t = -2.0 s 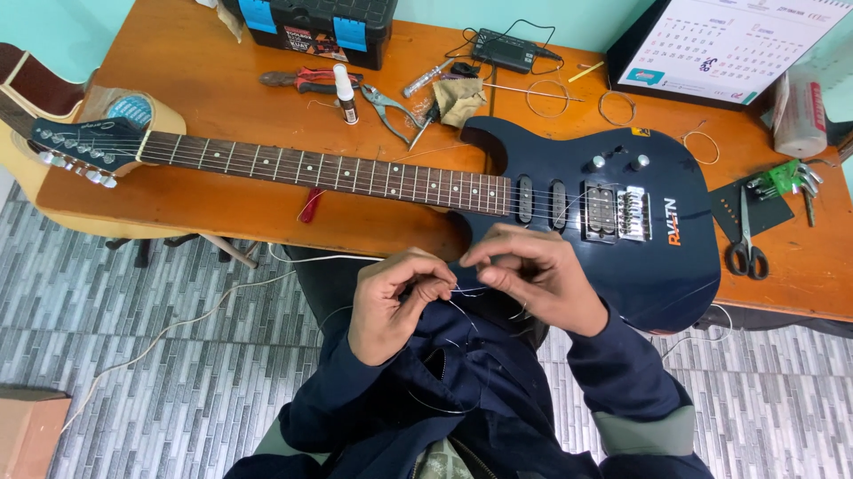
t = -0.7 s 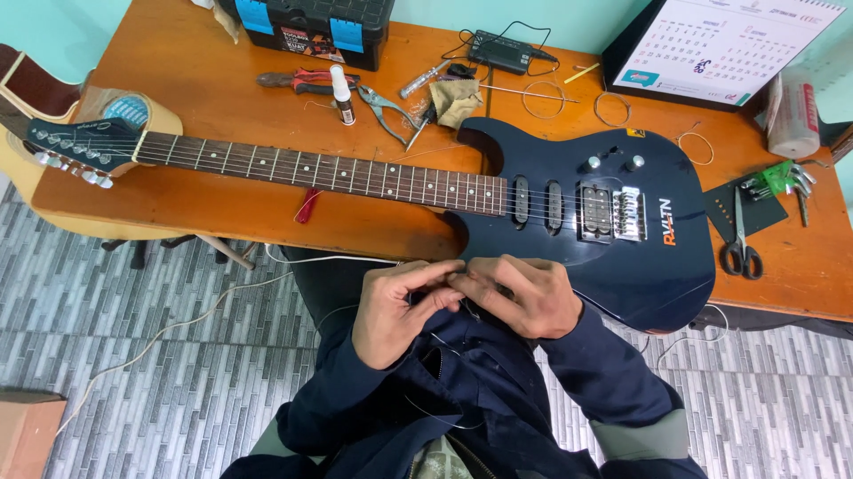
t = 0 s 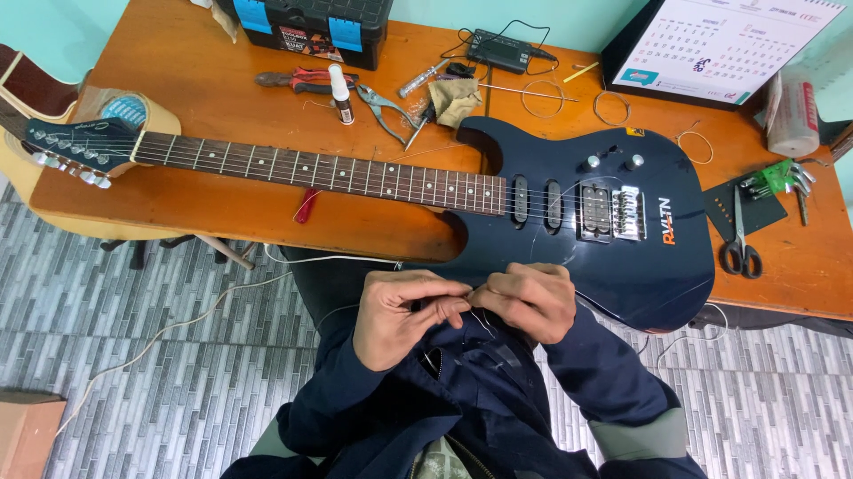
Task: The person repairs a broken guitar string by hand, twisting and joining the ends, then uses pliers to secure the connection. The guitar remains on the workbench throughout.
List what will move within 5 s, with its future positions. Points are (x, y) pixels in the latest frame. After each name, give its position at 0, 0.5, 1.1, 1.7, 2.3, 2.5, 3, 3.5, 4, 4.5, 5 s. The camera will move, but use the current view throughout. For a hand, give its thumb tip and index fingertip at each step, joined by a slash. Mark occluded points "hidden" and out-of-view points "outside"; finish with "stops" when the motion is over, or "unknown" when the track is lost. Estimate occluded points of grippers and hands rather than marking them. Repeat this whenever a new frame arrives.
thin metal guitar string: (471, 298) (471, 294) (465, 274) (477, 275) (483, 283) (482, 289) (403, 270) (324, 282) (344, 266) (365, 270) (364, 276)
left hand: (469, 299)/(473, 289) (464, 292)/(466, 289) (455, 272)/(459, 273) (468, 283)/(472, 274) (477, 294)/(479, 285) (478, 298)/(480, 288) (383, 282)/(394, 278) (316, 282)/(318, 280) (337, 267)/(345, 261) (358, 275)/(364, 268) (369, 281)/(373, 275)
right hand: (489, 296)/(474, 300) (479, 277)/(469, 288) (479, 258)/(471, 262) (498, 218)/(488, 211) (500, 215)/(493, 205) (492, 216)/(486, 206) (424, 276)/(418, 236) (326, 290)/(308, 258) (356, 255)/(344, 263) (367, 261)/(371, 265) (379, 276)/(357, 276)

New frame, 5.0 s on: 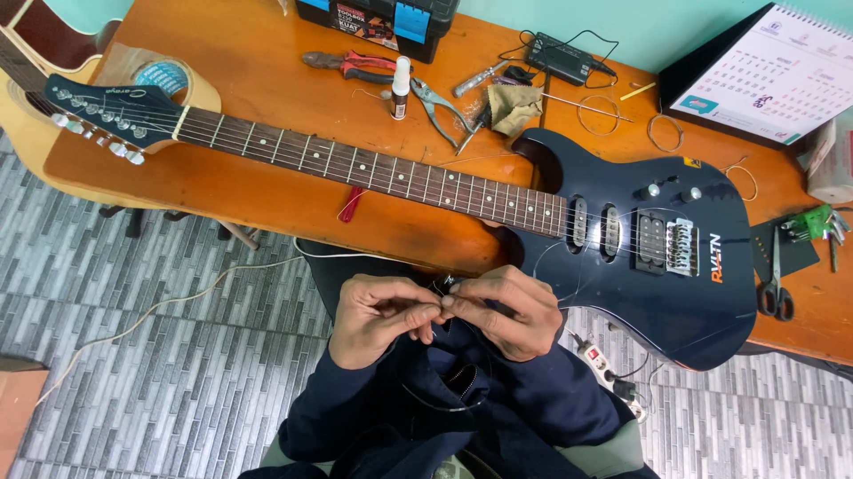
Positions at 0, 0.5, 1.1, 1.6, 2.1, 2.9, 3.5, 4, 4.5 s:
thin metal guitar string: (444, 307) (443, 304) (438, 305) (435, 307) (428, 302) (429, 289) (424, 296) (457, 199) (359, 133)
left hand: (439, 308)/(442, 302) (431, 303)/(433, 296) (428, 300)/(428, 288) (433, 312)/(433, 305) (424, 301)/(425, 295) (417, 294)/(422, 287) (421, 295)/(424, 298) unknown
right hand: (482, 321)/(443, 310) (479, 306)/(453, 316) (481, 314)/(440, 309) (447, 300)/(429, 294) (428, 299)/(420, 288) (449, 279)/(428, 274) (450, 287)/(426, 280) (674, 235)/(697, 200) (638, 203)/(637, 203)

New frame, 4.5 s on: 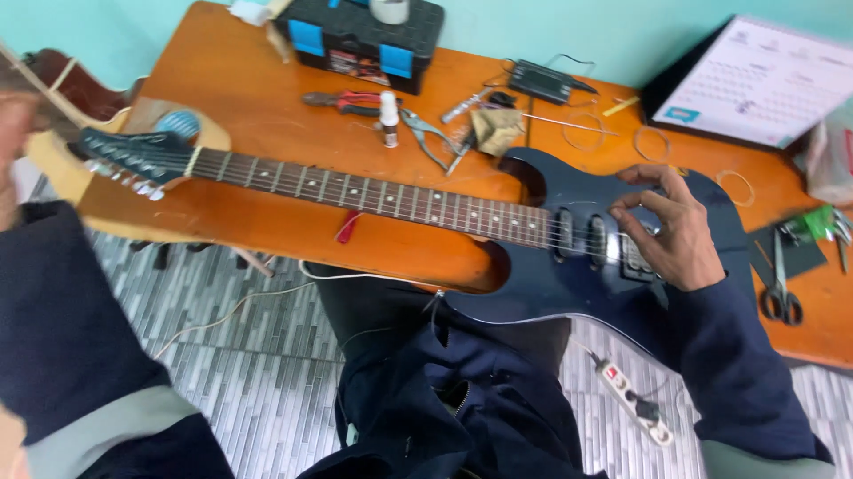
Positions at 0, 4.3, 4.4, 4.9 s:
thin metal guitar string: (346, 160) (136, 73) (126, 64) (113, 61)
left hand: (33, 116)/(55, 99) (71, 75)/(125, 118) (65, 76)/(131, 121) (80, 84)/(141, 127)
right hand: (615, 210)/(615, 211) outside/(178, 1) (149, 5)/(168, 7) (136, 12)/(168, 30)

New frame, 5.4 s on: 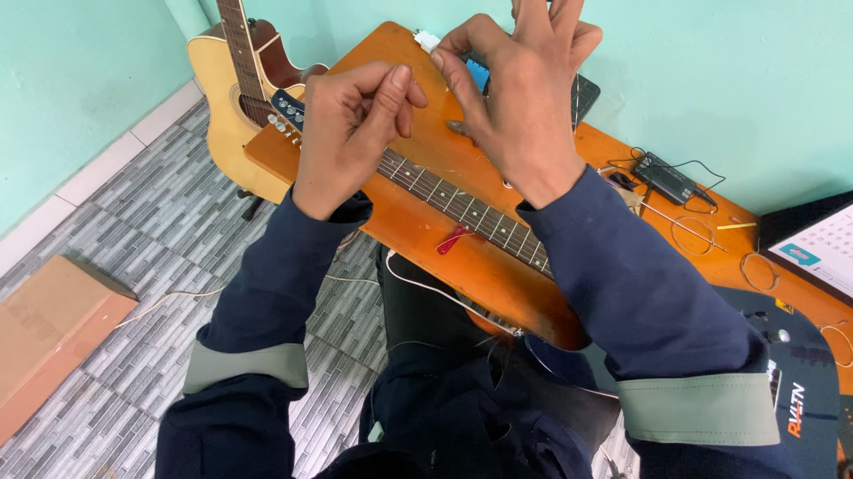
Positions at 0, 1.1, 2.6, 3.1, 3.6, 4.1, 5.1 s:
thin metal guitar string: (422, 64) (440, 109) (449, 155) (473, 217) (585, 336) (624, 367) (650, 417)
left hand: (406, 74)/(422, 109) (421, 118)/(429, 146) (449, 159)/(453, 150) (470, 227)/(476, 218) (564, 329)/(574, 327) (596, 348)/(606, 360) (642, 401)/(650, 398)
right hand: (447, 39)/(461, 59) (491, 119)/(445, 81) (463, 146)/(470, 160) (494, 219)/(489, 225) (633, 348)/(603, 330) (670, 396)/(631, 366) (682, 423)/(658, 404)

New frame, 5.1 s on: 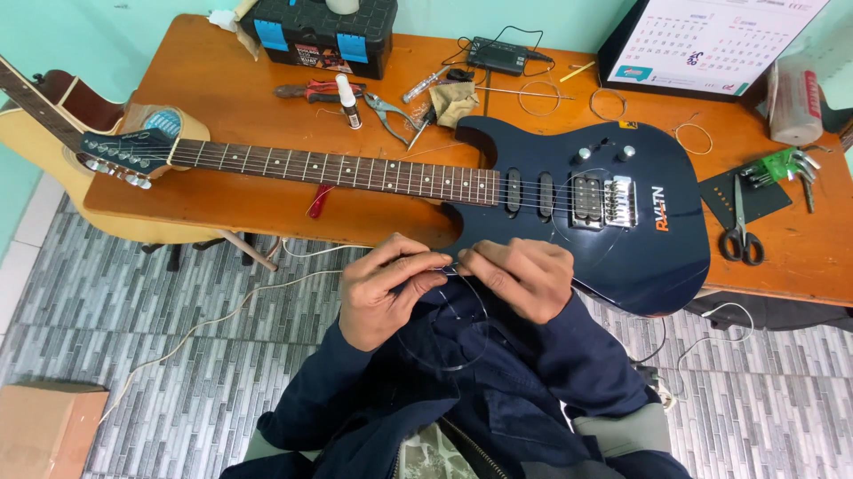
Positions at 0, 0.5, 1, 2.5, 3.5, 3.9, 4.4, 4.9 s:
thin metal guitar string: (453, 273) (452, 274) (472, 258) (467, 275) (463, 283) (466, 287) (470, 306) (472, 305)
left hand: (443, 263)/(448, 258) (442, 267)/(450, 264) (467, 253)/(469, 254) (454, 275)/(461, 273) (455, 279)/(468, 282) (458, 281)/(463, 283) (465, 314)/(469, 315) (474, 306)/(478, 303)
right hand: (473, 265)/(461, 259) (474, 272)/(457, 267) (505, 266)/(475, 255) (496, 273)/(477, 263) (470, 273)/(465, 274) (465, 292)/(467, 258) (498, 301)/(470, 301) (510, 304)/(475, 300)

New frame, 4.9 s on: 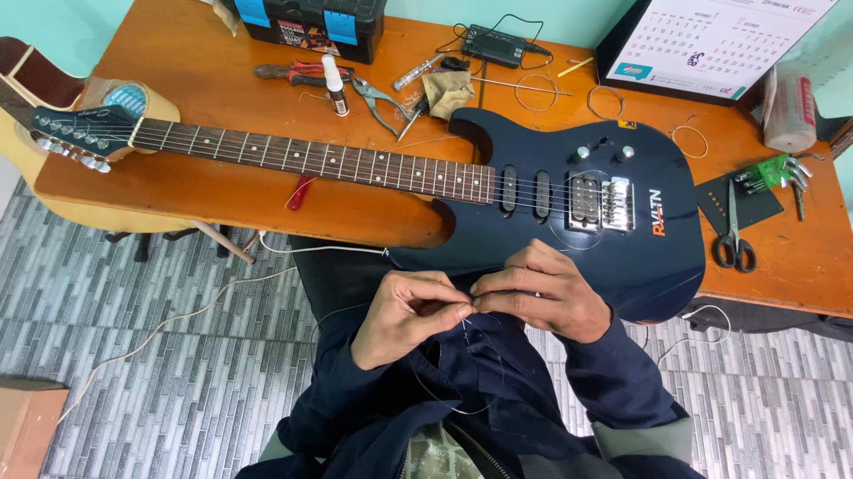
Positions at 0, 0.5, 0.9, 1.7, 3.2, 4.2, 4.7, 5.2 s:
thin metal guitar string: (471, 310) (469, 298) (469, 307) (472, 297) (472, 306) (473, 292) (466, 291) (479, 302)
left hand: (472, 311)/(477, 307) (465, 292)/(471, 288) (465, 308)/(468, 301) (467, 297)/(467, 294) (468, 302)/(472, 298) (464, 293)/(469, 289) (462, 289)/(462, 291) (481, 304)/(478, 298)
right hand: (515, 312)/(474, 305) (493, 295)/(476, 300) (498, 307)/(480, 312) (503, 297)/(483, 295) (477, 302)/(473, 303) (493, 291)/(476, 287) (477, 297)/(467, 285) (486, 294)/(478, 298)

